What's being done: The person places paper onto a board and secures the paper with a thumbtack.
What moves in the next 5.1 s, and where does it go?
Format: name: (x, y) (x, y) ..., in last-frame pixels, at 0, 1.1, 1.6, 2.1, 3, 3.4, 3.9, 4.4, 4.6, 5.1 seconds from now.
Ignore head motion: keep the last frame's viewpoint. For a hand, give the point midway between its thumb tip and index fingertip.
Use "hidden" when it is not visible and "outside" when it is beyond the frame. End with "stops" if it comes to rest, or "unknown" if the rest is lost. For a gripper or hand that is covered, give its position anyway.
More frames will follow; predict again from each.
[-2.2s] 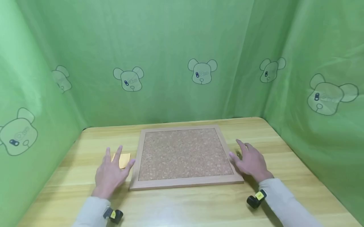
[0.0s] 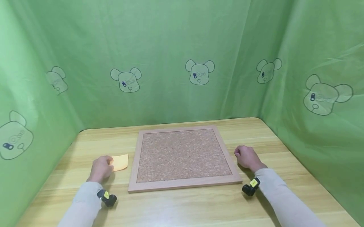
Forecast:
orange square paper note: (119, 163) (120, 160) (122, 158) (123, 155) (128, 154) (130, 153) (135, 153) (138, 152) (140, 152) (143, 151)
left hand: (122, 162) (123, 158) (124, 154) (126, 152) (131, 150) (133, 150) (137, 149) (141, 149) (142, 149) (145, 148)

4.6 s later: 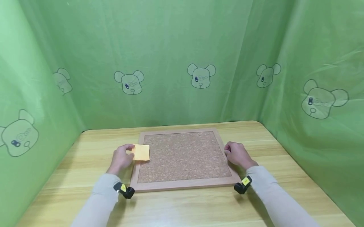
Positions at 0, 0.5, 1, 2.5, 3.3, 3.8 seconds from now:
orange square paper note: (141, 153) (144, 152) (147, 151) (159, 151) (165, 151) (168, 152)
small thumbtack: hidden hidden hidden (215, 148) (210, 147) (206, 147)
left hand: (143, 149) (147, 148) (150, 148) (161, 148) (167, 149) (171, 149)
right hand: (233, 150) (232, 150) (229, 149) (223, 150) (218, 149) (214, 149)

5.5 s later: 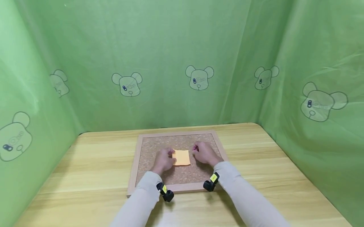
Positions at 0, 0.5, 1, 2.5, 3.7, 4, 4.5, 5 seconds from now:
small thumbtack: hidden (188, 150) (183, 149) hidden hidden hidden hidden (181, 151)

